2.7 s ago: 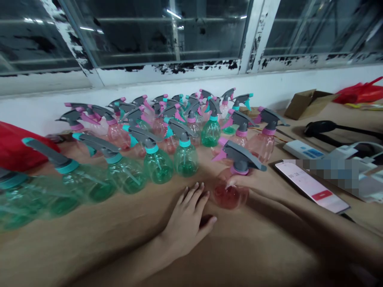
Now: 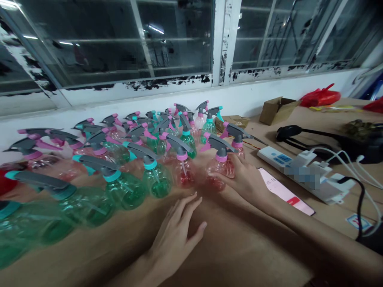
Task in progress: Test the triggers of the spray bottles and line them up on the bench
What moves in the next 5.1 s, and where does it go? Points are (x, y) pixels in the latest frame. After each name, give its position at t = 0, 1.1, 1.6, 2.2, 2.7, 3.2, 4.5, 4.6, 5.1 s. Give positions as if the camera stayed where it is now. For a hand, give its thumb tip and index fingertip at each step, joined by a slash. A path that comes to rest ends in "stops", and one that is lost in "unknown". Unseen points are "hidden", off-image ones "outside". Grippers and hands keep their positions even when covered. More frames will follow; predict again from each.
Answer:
pink spray bottle: (220, 166) outside (169, 262) (178, 225) (183, 220) hidden (182, 217) stops
right hand: (213, 173)/(225, 159) (165, 283)/(161, 235) (161, 244)/(159, 228) (171, 210)/(171, 210) (176, 208)/(168, 209) unknown

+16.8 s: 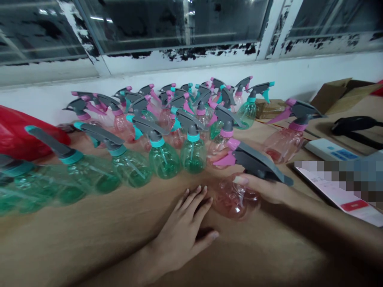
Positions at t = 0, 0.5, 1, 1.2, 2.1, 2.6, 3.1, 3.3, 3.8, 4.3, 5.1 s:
pink spray bottle: (241, 187) (241, 188) (247, 186) (268, 168) (250, 135) stops
pink spray bottle: (289, 136) (289, 136) (289, 136) (289, 136) (289, 136) (289, 136) (286, 139) (291, 152) (237, 224) (209, 242) (215, 211)
left hand: (217, 234)/(212, 201) (217, 235)/(211, 202) (216, 234)/(211, 202) (215, 231)/(211, 201) (210, 227)/(215, 196) (219, 222)/(228, 192) (236, 232)/(248, 202) (239, 236)/(251, 203) (231, 257)/(217, 201) (221, 284)/(207, 214) (200, 238)/(193, 197)
right hand: (231, 175)/(218, 176) (236, 190)/(238, 181) (244, 199)/(246, 176) (267, 176)/(267, 165) (252, 141)/(254, 123) (299, 133)/(303, 129) (282, 134)/(285, 136) (285, 149)/(292, 149) (229, 245)/(235, 215) outside/(167, 226) unknown

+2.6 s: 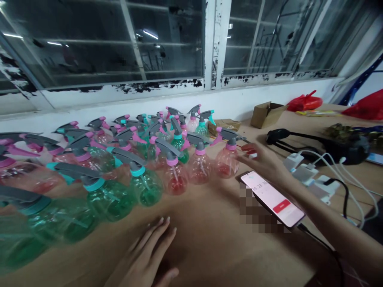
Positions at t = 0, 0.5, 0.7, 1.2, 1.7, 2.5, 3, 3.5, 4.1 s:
pink spray bottle: (229, 155) (230, 161) (232, 174) (178, 272) outside (148, 266) (155, 242) stops
left hand: (174, 267)/(176, 229) (184, 278)/(189, 240) (187, 282)/(189, 243) outside/(160, 247) outside/(152, 265) outside/(150, 240) outside/(150, 240) (154, 286)/(150, 240) (152, 282)/(150, 241)
right hand: (234, 156)/(239, 151) (224, 157)/(229, 157) (225, 173)/(233, 170) outside/(177, 260) outside unknown

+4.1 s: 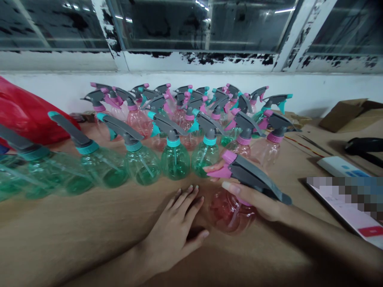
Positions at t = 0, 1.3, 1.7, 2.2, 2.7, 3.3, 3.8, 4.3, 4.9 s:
right hand: (225, 189)/(209, 183) (225, 189)/(212, 185) (225, 188)/(211, 182) (223, 188)/(209, 187) (225, 188)/(209, 176) (224, 189)/(209, 176) (224, 190)/(209, 176) (224, 189)/(209, 173) (223, 191)/(209, 172)

